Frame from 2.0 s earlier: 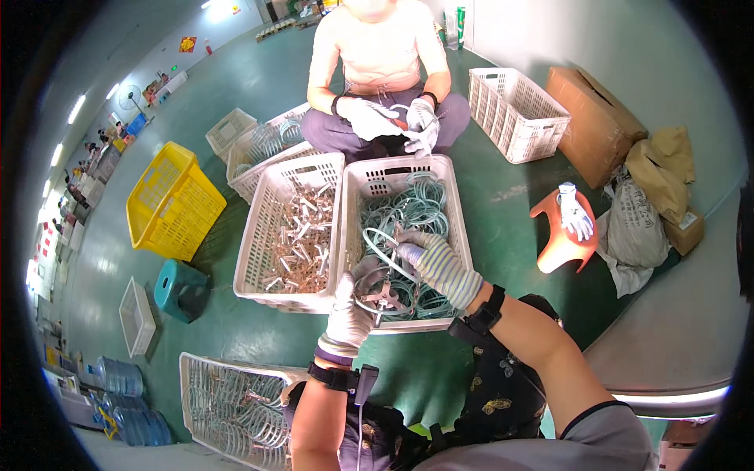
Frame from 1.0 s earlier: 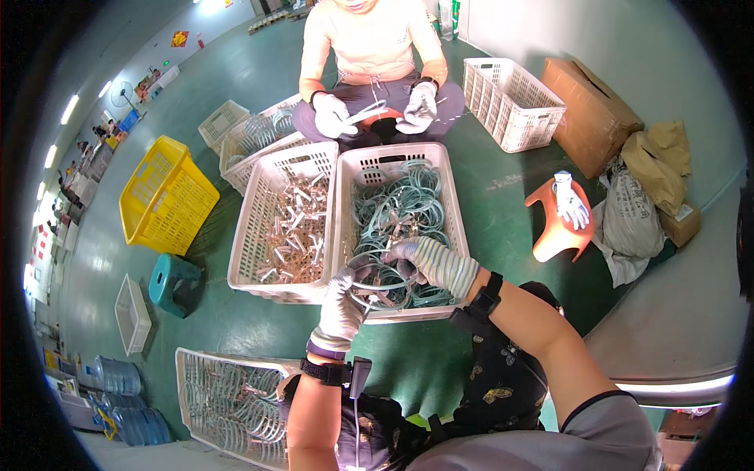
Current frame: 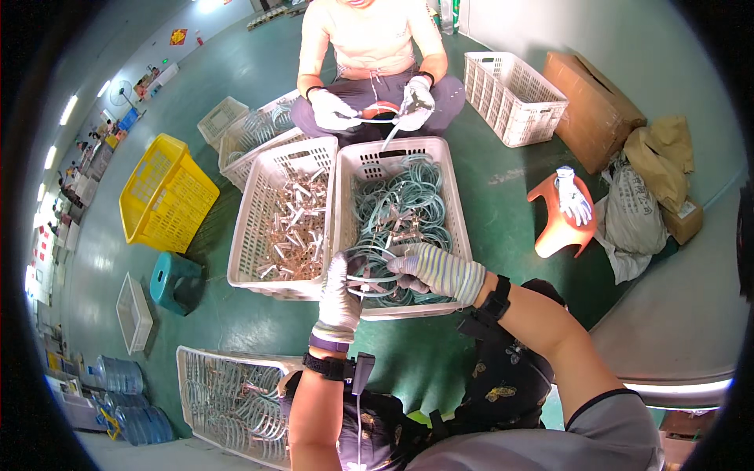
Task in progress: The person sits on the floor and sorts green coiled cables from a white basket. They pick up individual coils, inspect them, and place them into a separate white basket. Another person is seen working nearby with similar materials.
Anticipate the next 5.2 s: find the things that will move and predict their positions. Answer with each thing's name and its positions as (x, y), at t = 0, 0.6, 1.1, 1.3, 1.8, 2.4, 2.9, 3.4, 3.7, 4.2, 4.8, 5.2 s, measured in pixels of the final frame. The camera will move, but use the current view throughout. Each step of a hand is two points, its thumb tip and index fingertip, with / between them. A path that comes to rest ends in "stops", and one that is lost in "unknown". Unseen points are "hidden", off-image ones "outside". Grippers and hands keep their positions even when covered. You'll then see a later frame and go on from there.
bunch of pale green rings on a metal holder: (372, 271) (347, 258) (335, 255) (339, 255) (382, 272) (378, 276) (358, 260) (354, 252) (357, 248) (325, 251) (319, 245) (309, 250)
pale green ring: hidden hidden (385, 221) (405, 193) (390, 231) (376, 263) (359, 248) hidden hidden hidden hidden hidden
left hand: (334, 256)/(355, 252) (302, 251)/(325, 241) (282, 256)/(319, 236) (279, 258)/(317, 238) (339, 252)/(376, 241) (342, 260)/(364, 251) (321, 249)/(350, 243) (300, 246)/(350, 236) (308, 244)/(354, 230) (277, 255)/(316, 234) (267, 250)/(311, 230) (264, 255)/(313, 233)
right hand: (391, 262)/(392, 271) (414, 265)/(417, 264) (407, 244)/(406, 234) (425, 205)/(421, 193) (397, 223)/(387, 221) (390, 246)/(385, 244) (384, 242)/(380, 246) (400, 219)/(393, 225) (398, 229)/(388, 231) (422, 271)/(421, 268) (391, 291)/(389, 285) (393, 260)/(395, 257)

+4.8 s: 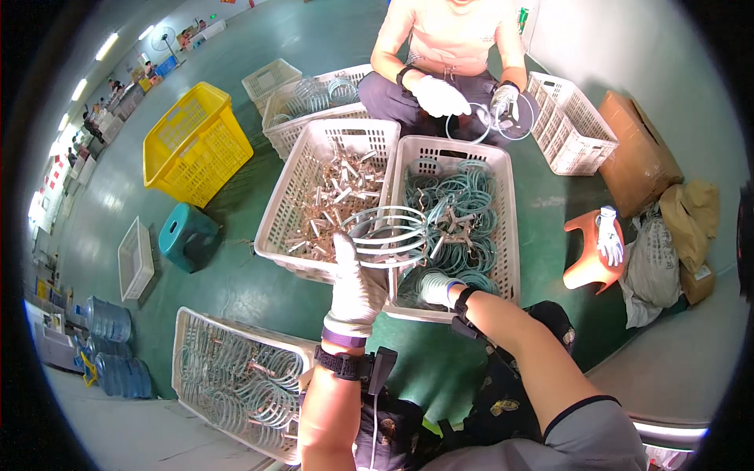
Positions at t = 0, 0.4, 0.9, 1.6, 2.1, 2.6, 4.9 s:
bunch of pale green rings on a metal holder: (388, 238) (377, 242) (452, 277) (451, 270) (454, 267) (450, 267) (462, 252)
pale green ring: hidden (435, 231) (449, 258) (456, 251) hidden hidden hidden
left hand: (329, 234)/(375, 219) (324, 239)/(380, 223) (397, 261)/(446, 257) (445, 280)/(432, 243) (440, 272)/(429, 239) (446, 281)/(427, 237) (445, 261)/(440, 235)
right hand: (422, 294)/(419, 287) (445, 264)/(445, 262) (479, 233)/(476, 211) (487, 239)/(474, 229) (490, 234)/(479, 222) (482, 249)/(470, 239) (509, 232)/(501, 227)

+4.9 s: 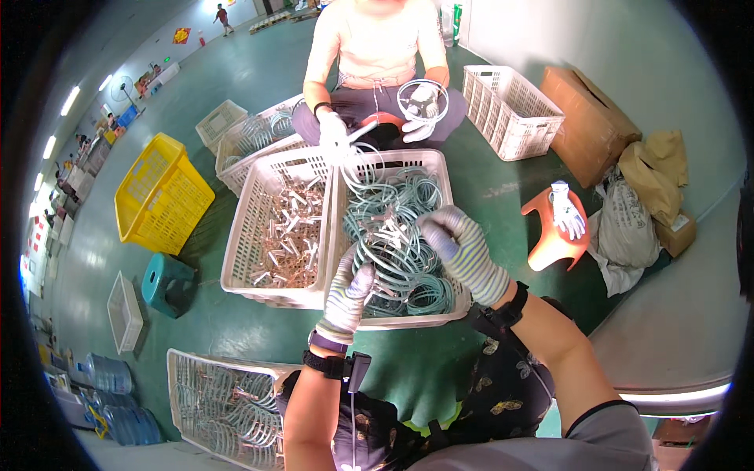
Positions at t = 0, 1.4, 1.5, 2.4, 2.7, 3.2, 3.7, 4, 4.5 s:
bunch of pale green rings on a metal holder: (386, 257) (283, 259) (289, 264) (375, 280) (387, 282) (391, 274) (392, 271) (386, 270) (392, 272)
pale green ring: hidden (367, 262) (354, 232) (399, 225) (427, 199) (399, 255) (398, 257) hidden hidden
left hand: (365, 268)/(369, 244) (239, 278)/(282, 246) (244, 276)/(293, 248) (324, 283)/(371, 265) (354, 295)/(371, 259) (372, 291)/(366, 250) (371, 290)/(362, 248) (373, 289)/(362, 244) (375, 289)/(370, 247)
right hand: (426, 231)/(420, 227) (368, 253)/(372, 255) (371, 234)/(366, 233) (415, 228)/(417, 208) (446, 202)/(440, 200) (418, 241)/(410, 239) (417, 248)/(408, 246) (424, 263)/(407, 247) (421, 267)/(405, 248)

